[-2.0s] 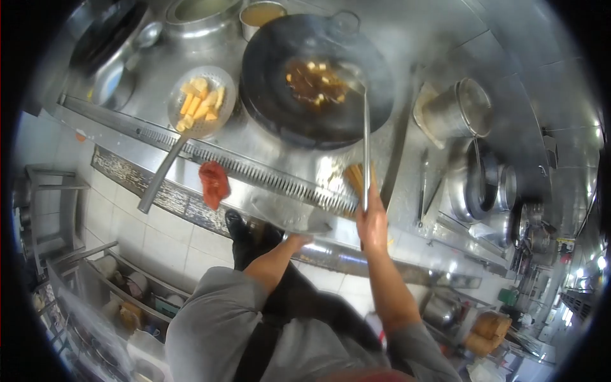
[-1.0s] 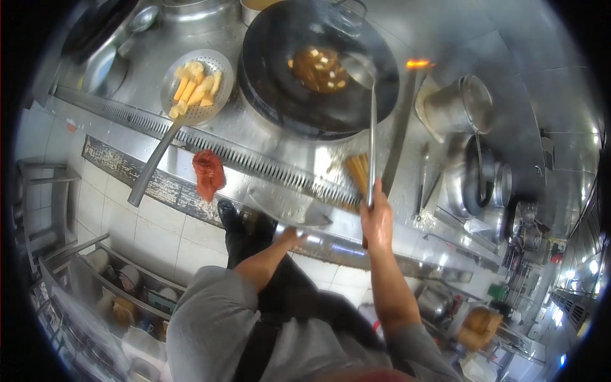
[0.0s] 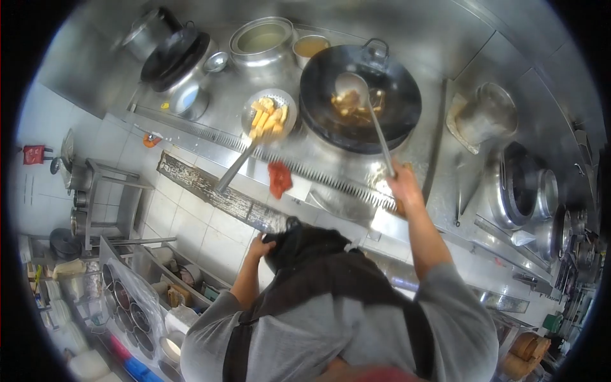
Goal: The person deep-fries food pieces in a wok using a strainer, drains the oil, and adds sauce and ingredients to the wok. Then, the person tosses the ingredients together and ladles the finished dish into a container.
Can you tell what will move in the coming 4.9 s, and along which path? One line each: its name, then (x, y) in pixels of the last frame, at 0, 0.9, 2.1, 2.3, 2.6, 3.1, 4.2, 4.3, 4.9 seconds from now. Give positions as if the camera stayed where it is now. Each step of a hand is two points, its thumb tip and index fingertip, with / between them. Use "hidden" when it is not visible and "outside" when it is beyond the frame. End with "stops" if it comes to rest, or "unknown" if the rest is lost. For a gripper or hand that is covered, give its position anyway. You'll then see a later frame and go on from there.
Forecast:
long steel ladle with wooden grip: (376, 129) (381, 126) (384, 127) (385, 129) (397, 131) (351, 59) (282, 17) (315, 14) (468, 102)
left hand: (275, 242)/(263, 231) (338, 163)/(343, 137) (342, 103)/(349, 90) (342, 104)/(355, 92) (340, 107)/(349, 91) (175, 151)/(180, 129) (235, 253)/(237, 253) (241, 256)/(243, 258) (299, 282)/(298, 280)
right hand: (393, 175)/(395, 156) (396, 175)/(397, 155) (390, 194)/(396, 175) (391, 205)/(399, 185) (405, 199)/(413, 175) (373, 113)/(373, 91) (292, 22)/(293, 24) (325, 18)/(326, 20) (469, 139)/(471, 132)

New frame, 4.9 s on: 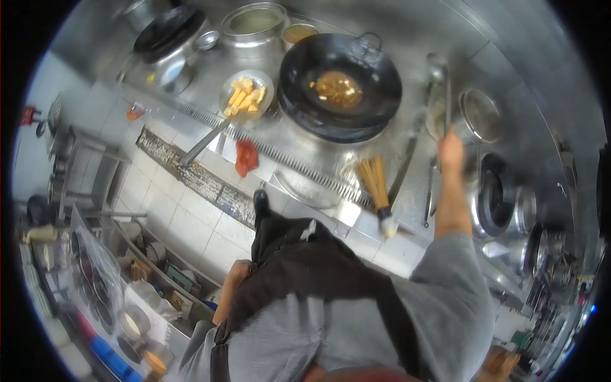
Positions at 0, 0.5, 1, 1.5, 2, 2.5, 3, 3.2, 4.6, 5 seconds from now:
long steel ladle with wooden grip: (448, 100) (398, 108) (136, 259) (132, 332) (131, 330) (130, 329) (134, 328) (129, 329) stops
left hand: (257, 266)/(256, 264) (251, 284)/(250, 285) (196, 323)/(196, 319) (139, 337)/(142, 335) stops
right hand: (444, 137)/(448, 130) (372, 160)/(380, 149) (180, 273)/(175, 263) (153, 329)/(139, 322) (146, 325)/(134, 321) (146, 331)/(137, 321) stops

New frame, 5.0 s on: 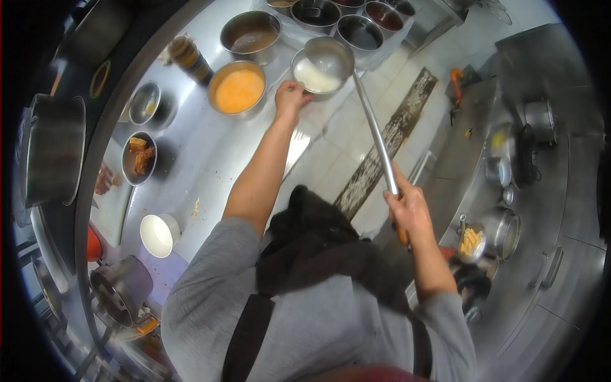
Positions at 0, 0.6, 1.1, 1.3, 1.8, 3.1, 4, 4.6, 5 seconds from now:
long steel ladle with wooden grip: (372, 124) (367, 129) (370, 130) (374, 131) (398, 161) (448, 323) (450, 324) (449, 320) (441, 324)
perforated steel strainer with long handle: (470, 241) (470, 241) (470, 241) (470, 241) (470, 241) (470, 241) (474, 245) (503, 268) (494, 290)
golden fried food pieces: (470, 241) (470, 241) (470, 241) (470, 241) (470, 241) (470, 241) (479, 248) (508, 280) (500, 302)
left hand: (303, 81)/(301, 84) (302, 81)/(301, 84) (311, 134)/(310, 132) (315, 164)/(313, 161) (326, 184)/(323, 180) (426, 202)/(418, 203) (468, 240)/(467, 240) (497, 271)/(495, 270) (492, 290)/(491, 289)
right hand: (388, 194)/(393, 163) (381, 187)/(384, 160) (392, 193)/(391, 166) (392, 195)/(392, 167) (424, 236)/(416, 210) (436, 331)/(443, 333) (437, 329)/(442, 329) (432, 332)/(443, 332) (421, 339)/(432, 338)

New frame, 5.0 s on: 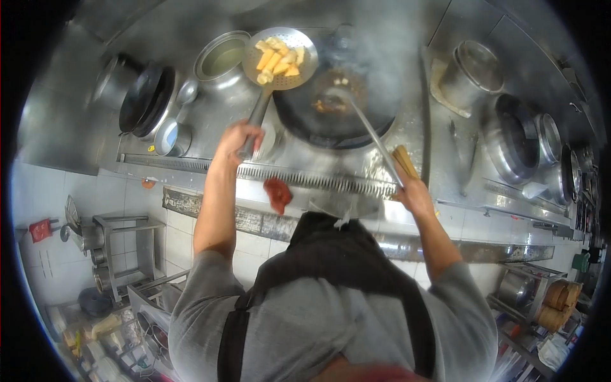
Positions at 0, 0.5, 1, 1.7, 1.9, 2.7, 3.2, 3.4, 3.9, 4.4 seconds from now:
long steel ladle with wooden grip: (373, 136) (396, 162) (393, 130) (377, 108) (371, 114) (378, 123) (378, 123) (378, 123) (380, 116) (370, 151)
perforated steel strainer with long handle: (277, 69) (290, 64) (241, 145) (252, 138) stops
red cloth: (278, 195) (278, 195) (278, 195) (279, 192) (283, 194) (306, 215) (305, 174) (313, 150) (313, 146) (301, 164)
golden fried food pieces: (278, 59) (331, 95) (331, 95) (335, 96) (336, 98) (336, 98) (336, 98) (336, 98) (336, 97) (324, 100)
left hand: (258, 128)/(259, 128) (273, 132)/(265, 123) (230, 196)/(231, 197) (284, 193)/(273, 183) (286, 194)/(274, 181) (309, 214)/(304, 211) (303, 162)/(304, 164) (307, 130)/(313, 137) (317, 142)/(320, 135) (308, 158)/(307, 158)
right hand: (403, 186)/(398, 161) (428, 223)/(427, 200) (397, 171)/(401, 152) (393, 154)/(393, 134) (390, 157)/(396, 141) (372, 221)/(373, 222) (381, 235)/(386, 231) (394, 236)/(396, 234) (398, 171)/(402, 153) (402, 209)/(404, 187)

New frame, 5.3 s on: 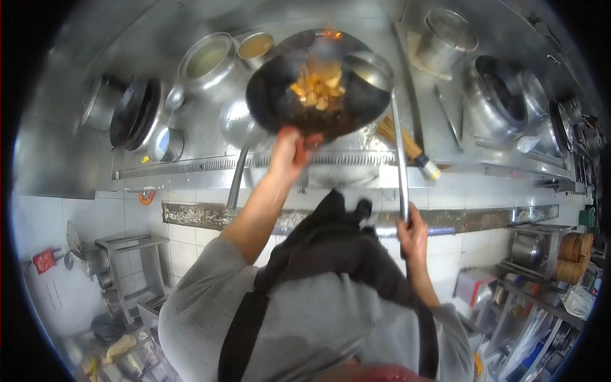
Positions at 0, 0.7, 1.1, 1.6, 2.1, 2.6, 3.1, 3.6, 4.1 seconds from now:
long steel ladle with wooden grip: (398, 138) (392, 133) (383, 129) (375, 138) (363, 120) (372, 123) (393, 126) (399, 140) (394, 139)
black wok with loop handles: (319, 88) (324, 77) (322, 75) (320, 67) (320, 76) (319, 83) (317, 91) stops
red cloth: (302, 142) (305, 124) (309, 123) (308, 118) (300, 125) (298, 133) (298, 139) (296, 149) (294, 151)
golden fried food pieces: (318, 87) (322, 83) (319, 84) (318, 71) (307, 85) (316, 89) (316, 89) (316, 87) (317, 78)
left hand: (301, 140)/(299, 137) (306, 119)/(304, 118) (307, 113)/(306, 110) (309, 110)/(306, 108) (302, 119)/(299, 118) (299, 127)/(294, 125) (298, 134)/(296, 128) (296, 144)/(295, 134) (296, 147)/(297, 137)
right hand: (400, 219)/(408, 202) (397, 199)/(404, 183) (399, 199)/(405, 181) (405, 201)/(409, 183) (415, 166)/(416, 153) (407, 199)/(411, 182) (396, 212)/(399, 211) (395, 223)/(399, 225) (389, 226)/(393, 229)

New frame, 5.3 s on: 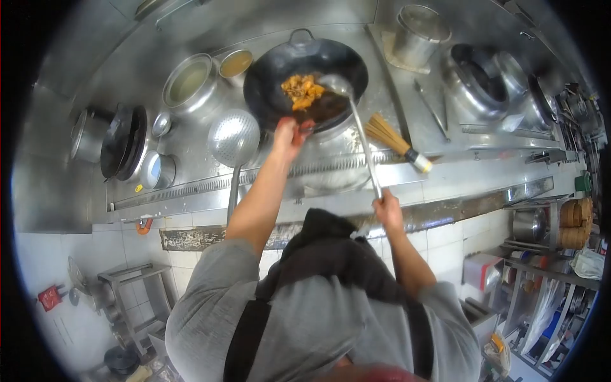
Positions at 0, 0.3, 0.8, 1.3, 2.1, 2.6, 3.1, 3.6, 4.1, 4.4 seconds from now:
long steel ladle with wooden grip: (362, 136) (386, 127) (506, 308) (478, 379) outside (480, 350) (428, 182) (346, 148) (341, 129) (338, 122)
black wok with loop handles: (305, 84) (311, 79) (298, 69) (310, 76) (304, 75) (297, 69) (300, 78) (275, 97) (281, 116) (288, 91)
red cloth: (298, 131) (291, 123) (268, 108) (278, 110) (277, 108) (275, 109) (298, 125) (284, 147) (280, 185) (286, 137)
golden fried food pieces: (303, 91) (306, 80) (292, 70) (292, 70) (292, 70) (292, 70) (299, 80) (275, 104) (278, 72) (285, 90)
left hand: (296, 123)/(293, 118) (292, 118)/(292, 113) (273, 100)/(281, 99) (290, 107)/(292, 110) (286, 105)/(286, 105) (278, 103)/(285, 99) (296, 114)/(300, 110) (283, 135)/(283, 131) (282, 178)/(284, 165) (290, 137)/(288, 135)
right hand: (377, 198)/(382, 197) (397, 203)/(398, 200) (467, 317)/(468, 314) (452, 374)/(456, 374) (457, 372)/(458, 372) (449, 355)/(447, 355) (413, 264)/(414, 245) (396, 204)/(390, 178) (387, 184)/(382, 159) (392, 170)/(383, 150)

